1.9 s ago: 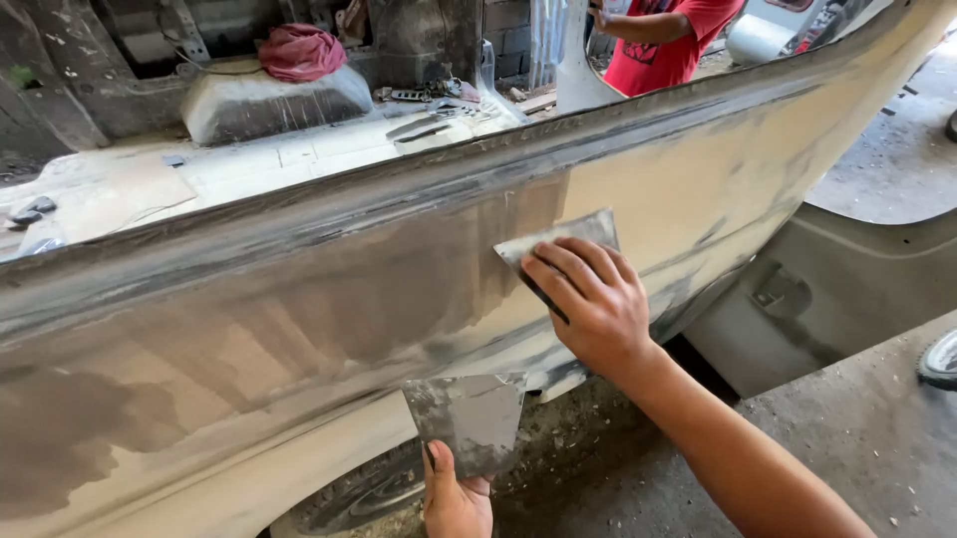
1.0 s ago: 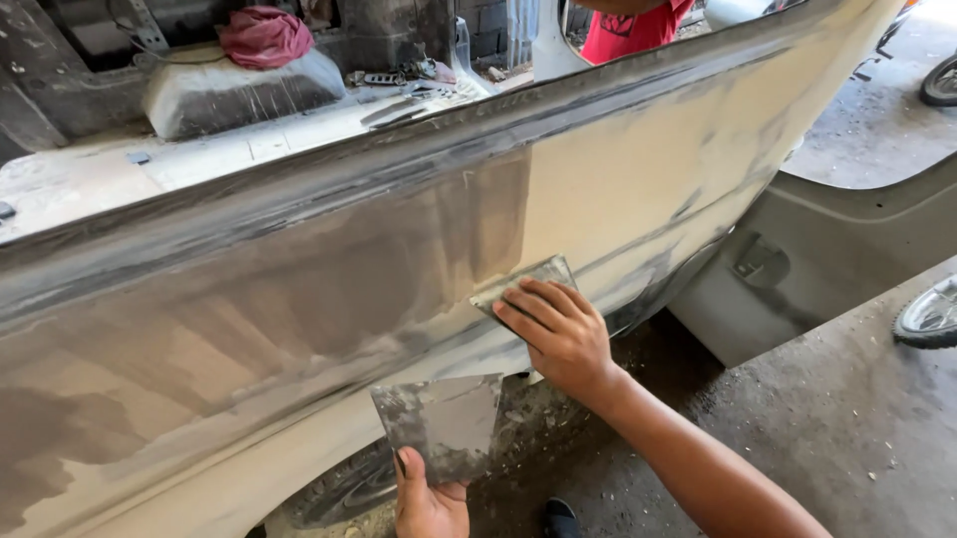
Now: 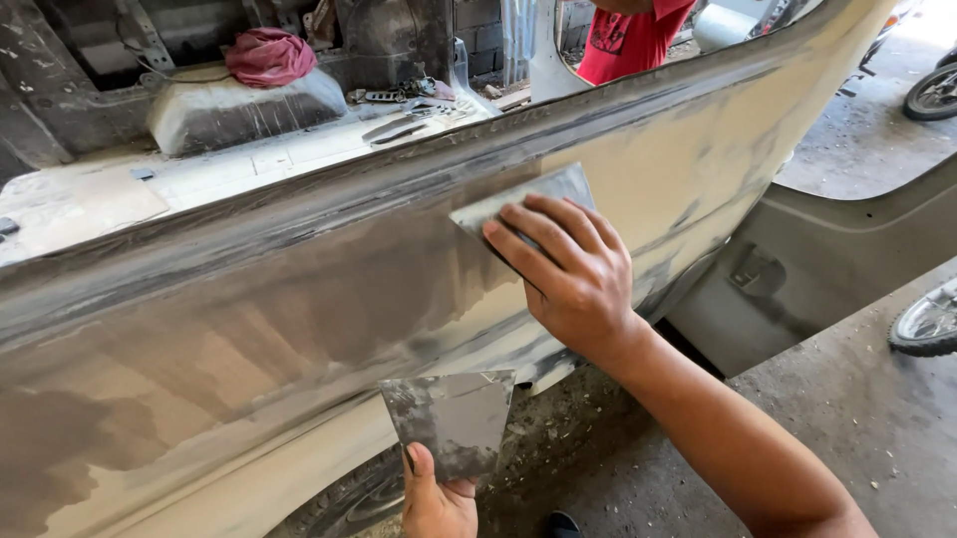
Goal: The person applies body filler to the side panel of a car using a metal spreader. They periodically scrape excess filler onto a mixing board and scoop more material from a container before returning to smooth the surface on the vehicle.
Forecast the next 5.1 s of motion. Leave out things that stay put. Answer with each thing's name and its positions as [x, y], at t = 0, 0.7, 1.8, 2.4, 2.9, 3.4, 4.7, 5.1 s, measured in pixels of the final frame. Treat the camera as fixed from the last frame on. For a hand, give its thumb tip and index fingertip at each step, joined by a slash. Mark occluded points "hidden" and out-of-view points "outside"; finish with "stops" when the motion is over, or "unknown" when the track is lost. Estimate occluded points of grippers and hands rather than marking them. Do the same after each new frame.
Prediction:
metal spreader with black grip: [528, 215] [527, 216] [571, 229] [561, 200] [561, 202] [558, 227] [582, 397] [626, 171]
metal mixing plate with gray filler: [450, 423] [446, 419] [444, 434] [443, 439] [447, 430] [456, 421] [529, 375] [527, 372]
left hand: [409, 445]/[419, 412] [405, 445]/[415, 411] [402, 461]/[410, 425] [402, 464]/[408, 427] [405, 453]/[414, 415] [412, 444]/[421, 408] [501, 391]/[518, 371] [493, 388]/[499, 362]
right hand: [522, 248]/[490, 222] [522, 250]/[484, 219] [558, 252]/[540, 245] [565, 215]/[531, 205] [558, 220]/[530, 208] [541, 248]/[522, 229] [603, 411]/[574, 395] [617, 198]/[597, 173]

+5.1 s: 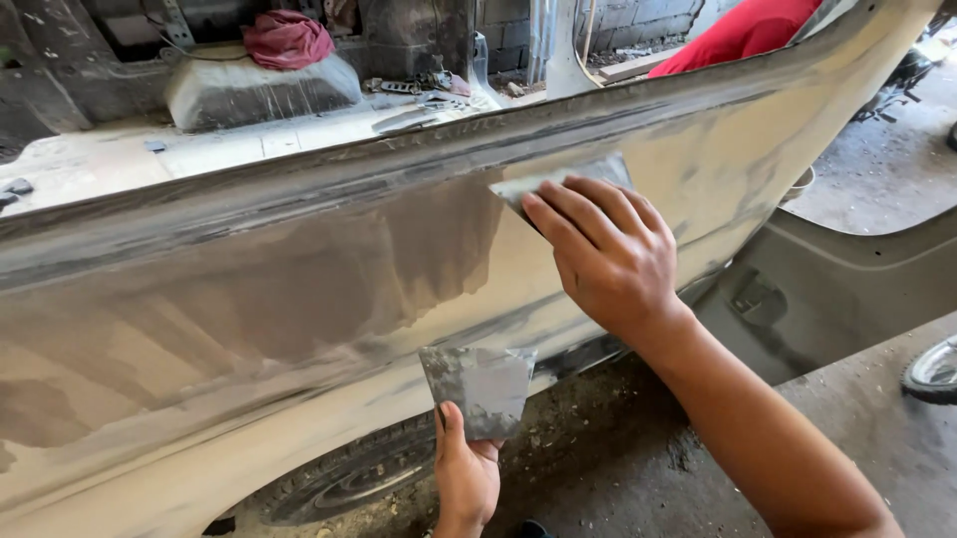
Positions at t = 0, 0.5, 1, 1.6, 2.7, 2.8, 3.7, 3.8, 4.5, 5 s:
metal spreader with black grip: [565, 194] [546, 222] [536, 301] [581, 180] [577, 174] [576, 188] [618, 177] [610, 218] [607, 319] [602, 343]
metal mixing plate with gray filler: [480, 390] [462, 406] [455, 408] [464, 401] [468, 397] [464, 398] [473, 377] [480, 377] [524, 354] [544, 353]
left hand: [441, 405]/[455, 376] [418, 418]/[432, 395] [413, 421]/[425, 396] [421, 413]/[434, 389] [427, 408]/[434, 384] [425, 410]/[434, 383] [434, 387]/[440, 364] [440, 391]/[448, 363] [500, 372]/[504, 347] [522, 367]/[524, 345]
right hand: [558, 222]/[534, 195] [521, 245]/[506, 223] [538, 329]/[508, 308] [563, 202]/[545, 178] [566, 205]/[541, 177] [565, 218]/[538, 189] [593, 198]/[581, 179] [582, 240]/[577, 224] [609, 341]/[584, 315] [611, 371]/[585, 345]

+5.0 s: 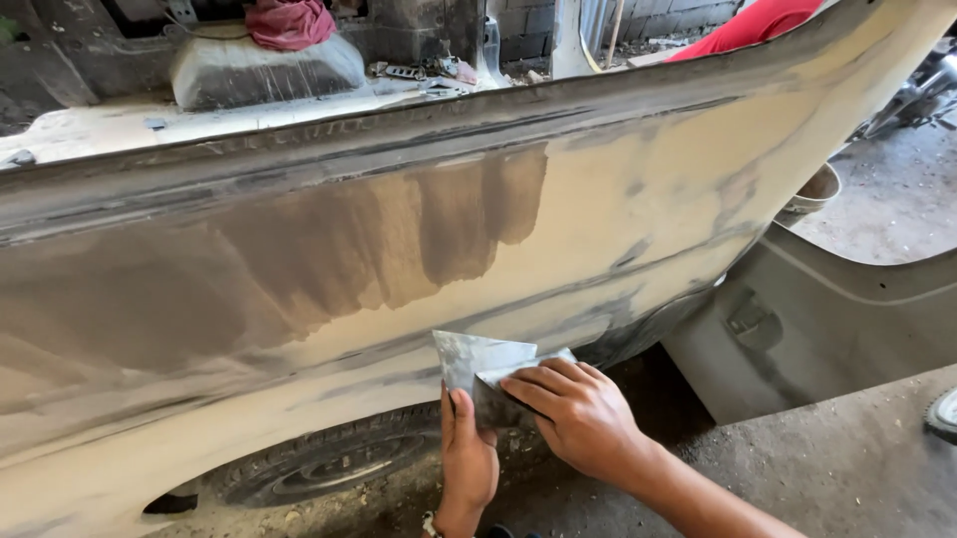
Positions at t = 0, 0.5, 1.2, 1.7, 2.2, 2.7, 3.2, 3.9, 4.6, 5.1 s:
metal spreader with black grip: [526, 377] [610, 199] [579, 171] [555, 286] [563, 176] [542, 288] [546, 195] [531, 228] [521, 312] [568, 351]
metal mixing plate with gray filler: [481, 374] [488, 364] [470, 389] [461, 404] [452, 418] [430, 400] [430, 395] [410, 396] [416, 397] [458, 358]
left hand: [451, 389]/[465, 362] [453, 375]/[463, 356] [424, 386]/[434, 374] unknown
right hand: [533, 409]/[506, 377] [610, 231]/[582, 202] [562, 193]/[542, 173] [546, 313]/[530, 288] [551, 202]/[534, 180] [527, 315]/[509, 292] [528, 227]/[507, 197] [517, 259]/[501, 239] [530, 338]/[500, 313] [575, 337]/[570, 332]

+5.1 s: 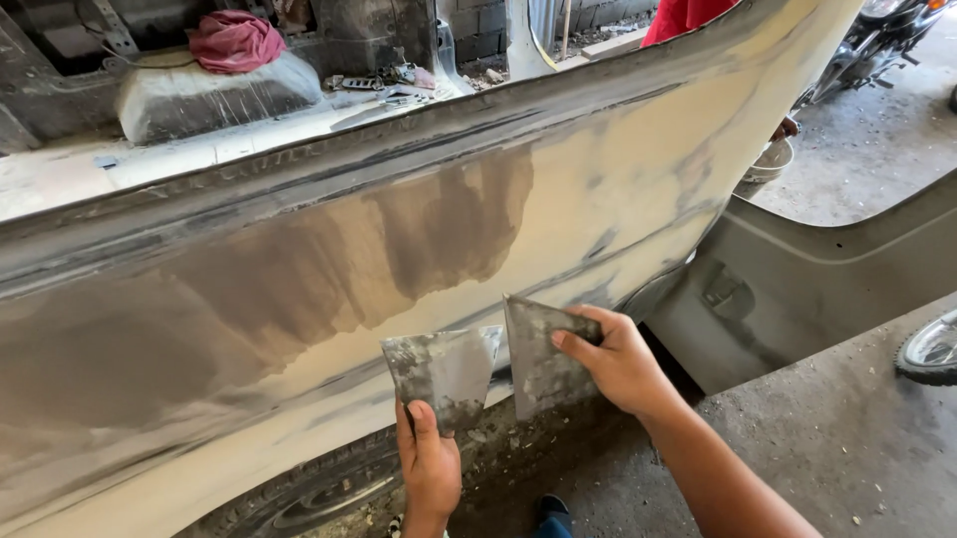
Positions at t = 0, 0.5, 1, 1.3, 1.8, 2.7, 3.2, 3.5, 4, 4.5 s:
metal spreader with black grip: [549, 353] [536, 368] [536, 347] [607, 220] [580, 171] [550, 286] [555, 173] [555, 232] [601, 195] [604, 170]
metal mixing plate with gray filler: [443, 375] [494, 383] [509, 423] [478, 418] [476, 416] [466, 413] [469, 421] [463, 418] [461, 412] [470, 413]
left hand: [414, 406]/[421, 380] [496, 407]/[488, 363] [502, 415]/[498, 387] [448, 431]/[463, 413] [441, 433]/[447, 422] [428, 429]/[433, 420] [432, 439]/[436, 432] [427, 436]/[434, 429] [426, 427]/[430, 421] [434, 428]/[433, 428]
right hand: [553, 338]/[548, 334] [539, 356]/[530, 343] [546, 323]/[534, 312] [608, 230]/[600, 212] [566, 197]/[550, 181] [547, 306]/[524, 285] [547, 210]/[515, 176] [532, 255]/[520, 236] [588, 222]/[568, 212] [584, 203]/[568, 176]

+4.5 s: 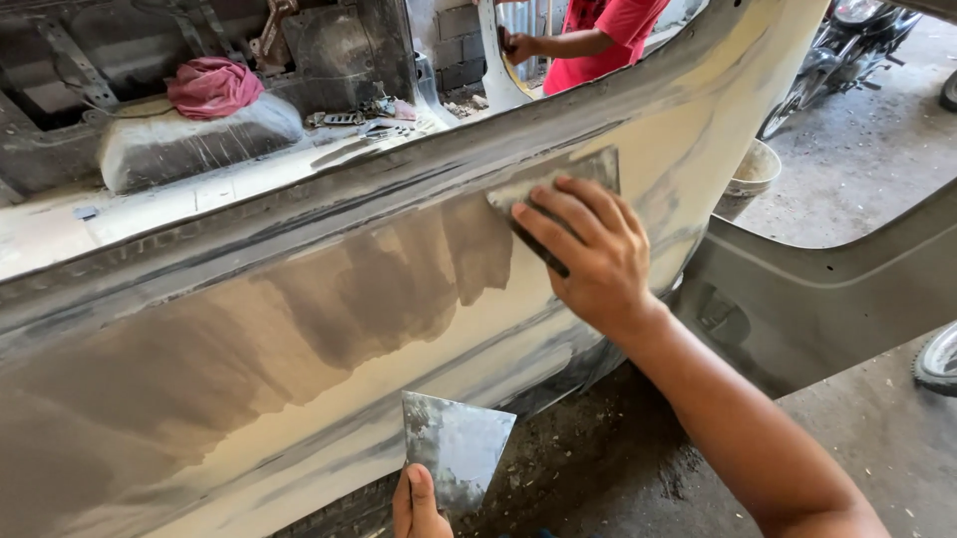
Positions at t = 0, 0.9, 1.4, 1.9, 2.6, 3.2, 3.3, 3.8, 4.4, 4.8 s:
metal spreader with black grip: [558, 203] [587, 173] [568, 232] [608, 215] [576, 191] [578, 265] [581, 236] [557, 203] [560, 289] [616, 165]
metal mixing plate with gray filler: [453, 448] [464, 441] [469, 430] [476, 447] [481, 429] [474, 436] [473, 441] [473, 450] [469, 445] [478, 440]
left hand: [414, 467]/[416, 465] [428, 452]/[427, 452] [432, 444]/[432, 442] [436, 465]/[440, 458] [435, 444]/[439, 446] [432, 455]/[440, 449] [428, 456]/[440, 449] [427, 465]/[432, 455] [427, 459]/[428, 453] [432, 444]/[444, 435]
right hand: [541, 238]/[519, 212] [571, 203]/[555, 186] [557, 266]/[536, 249] [608, 248]/[584, 227] [572, 223]/[536, 193] [578, 287]/[548, 267] [576, 256]/[549, 237] [543, 239]/[511, 212] [559, 308]/[533, 295] [603, 195]/[577, 175]

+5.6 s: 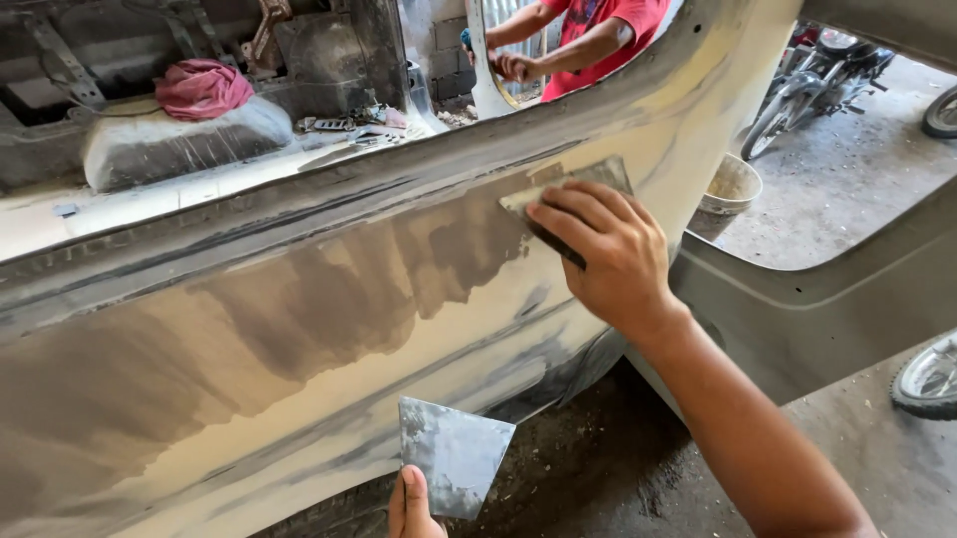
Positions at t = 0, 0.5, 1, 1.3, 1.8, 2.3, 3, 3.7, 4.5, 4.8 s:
metal spreader with black grip: [568, 202] [573, 197] [541, 302] [486, 231] [496, 285] [517, 286] [502, 324] [479, 322] [445, 383] [450, 444]
metal mixing plate with gray filler: [452, 454] [456, 453] [458, 452] [445, 460] [451, 455] [441, 459] [438, 450] [422, 457] [399, 492] [359, 514]
left hand: [408, 468]/[412, 468] [412, 464]/[418, 462] [412, 465]/[423, 461] [397, 474]/[408, 467] [409, 481]/[412, 467] [395, 464]/[404, 462] [390, 459]/[400, 459] [379, 475]/[387, 471] [344, 502]/[353, 501] [280, 521]/[310, 503]
right hand: [555, 234]/[531, 211] [563, 223]/[539, 202] [538, 324]/[513, 302] [486, 266]/[451, 237] [482, 319]/[454, 290] [513, 312]/[482, 290] [505, 353]/[472, 326] [479, 356]/[449, 329] [454, 394]/[434, 370] [473, 428]/[469, 407]

